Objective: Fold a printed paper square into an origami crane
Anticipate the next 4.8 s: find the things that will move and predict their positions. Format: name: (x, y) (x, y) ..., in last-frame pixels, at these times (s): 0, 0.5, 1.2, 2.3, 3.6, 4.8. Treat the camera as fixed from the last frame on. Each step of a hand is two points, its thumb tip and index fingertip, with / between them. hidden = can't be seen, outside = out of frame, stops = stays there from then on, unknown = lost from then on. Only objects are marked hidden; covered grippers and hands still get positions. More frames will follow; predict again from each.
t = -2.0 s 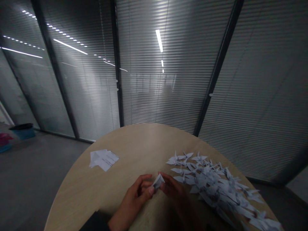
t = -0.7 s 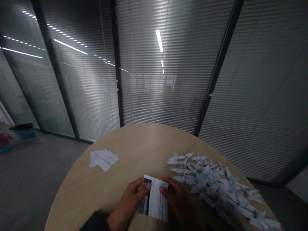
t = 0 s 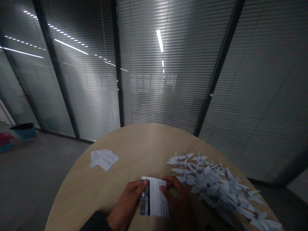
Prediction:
printed paper square: (154, 197) (151, 198) (145, 198) (144, 198) (148, 197) (148, 205)
left hand: (152, 181)/(157, 195) (149, 177)/(152, 192) (145, 176)/(150, 188) (143, 175)/(148, 183) (151, 180)/(149, 192) (152, 182)/(147, 192)
right hand: (162, 185)/(161, 181) (164, 190)/(158, 189) (159, 205)/(150, 199) (159, 204)/(149, 200) (158, 188)/(158, 185) (151, 198)/(153, 204)

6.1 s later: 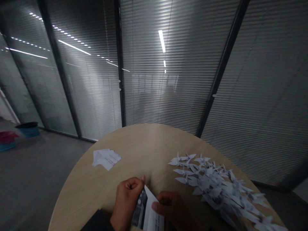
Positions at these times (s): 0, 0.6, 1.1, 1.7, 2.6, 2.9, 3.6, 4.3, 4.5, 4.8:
printed paper square: (148, 210) (151, 208) (150, 210) (153, 213) (152, 206) (151, 200) (152, 196) (155, 194) (156, 193) (156, 199)
left hand: (149, 175)/(142, 194) (154, 180)/(150, 188) (157, 188)/(149, 185) (155, 193)/(147, 186) (154, 186)/(147, 177) (151, 183)/(144, 175) (151, 179)/(143, 174) (147, 174)/(146, 172) (146, 172)/(146, 171) (145, 176)/(146, 175)
right hand: (152, 205)/(153, 210) (154, 201)/(157, 207) (153, 203)/(156, 208) (155, 197)/(154, 203) (160, 195)/(160, 202) (158, 192)/(157, 197) (161, 189)/(161, 199) (166, 185)/(164, 192) (167, 183)/(165, 190) (167, 184)/(166, 192)

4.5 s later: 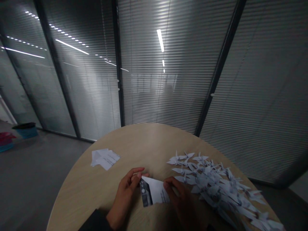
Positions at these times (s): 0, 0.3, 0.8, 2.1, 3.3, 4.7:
printed paper square: (154, 192) (154, 198) (152, 201) (148, 187) (153, 189) (153, 192)
left hand: (143, 171)/(144, 170) (143, 176)/(144, 174) (154, 184)/(157, 189) (149, 180)/(153, 183) (155, 190)/(155, 189) (158, 193)/(151, 194)
right hand: (165, 181)/(163, 188) (165, 183)/(164, 191) (162, 185)/(160, 192) (153, 201)/(151, 201) (158, 193)/(162, 197) (158, 194)/(161, 198)

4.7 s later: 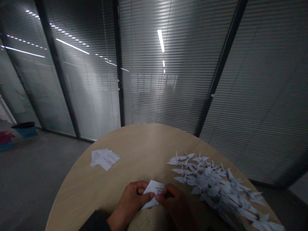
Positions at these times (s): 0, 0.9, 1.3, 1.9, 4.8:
printed paper square: (153, 193) (155, 194) (157, 187) (157, 186) (164, 181)
left hand: (159, 195)/(152, 195) (159, 195)/(152, 192) (158, 200)/(153, 183) (154, 191)/(151, 186) (154, 185)/(150, 183)
right hand: (158, 195)/(162, 199) (157, 196)/(157, 196) (162, 187)/(163, 192) (161, 185)/(161, 187) (167, 177)/(167, 184)

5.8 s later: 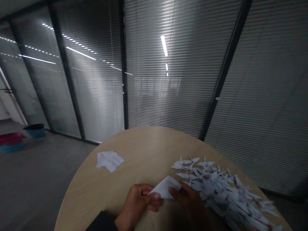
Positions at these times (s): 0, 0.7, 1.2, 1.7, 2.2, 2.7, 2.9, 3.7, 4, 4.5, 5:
printed paper square: (165, 188) (163, 193) (162, 195) (162, 197) (158, 187) (160, 189) (158, 186) (162, 183) (162, 184) (166, 180) (167, 179)
left hand: (163, 194)/(159, 198) (168, 205)/(164, 211) (169, 207)/(166, 218) (169, 208)/(167, 224) (164, 195)/(165, 206) (165, 196)/(165, 210) (163, 194)/(164, 206) (164, 195)/(163, 206) (163, 194)/(160, 207) (163, 193)/(163, 206) (162, 192)/(162, 203)
right hand: (169, 186)/(170, 191) (166, 193)/(171, 197) (165, 196)/(171, 200) (165, 197)/(170, 200) (162, 197)/(163, 201) (163, 197)/(165, 205) (164, 192)/(163, 201) (170, 186)/(171, 196) (169, 187)/(171, 197) (174, 183)/(174, 193) (174, 181)/(174, 190)

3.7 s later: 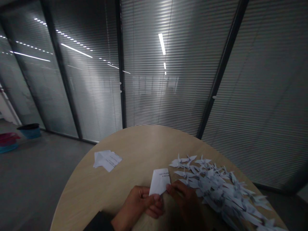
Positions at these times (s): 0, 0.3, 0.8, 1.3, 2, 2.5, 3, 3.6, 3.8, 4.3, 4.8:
printed paper square: (160, 182) (159, 182) (163, 179) (164, 177) (160, 181) (159, 182) (153, 185) (152, 190) (151, 188) (149, 181) (149, 180)
left hand: (161, 194)/(160, 204) (160, 193)/(158, 205) (160, 192)/(160, 204) (159, 191)/(159, 201) (158, 195)/(155, 174) (154, 187)/(151, 171) (151, 177)/(154, 185) (154, 183)/(157, 187) (154, 182)/(157, 184) (149, 177)/(150, 175) (148, 177)/(149, 172)
right hand: (167, 185)/(168, 194) (166, 185)/(168, 195) (171, 181)/(172, 191) (172, 180)/(171, 189) (167, 184)/(167, 193) (166, 185)/(166, 194) (163, 189)/(163, 197) (162, 195)/(153, 188) (163, 196)/(157, 193) (168, 194)/(158, 189) (165, 194)/(157, 188)

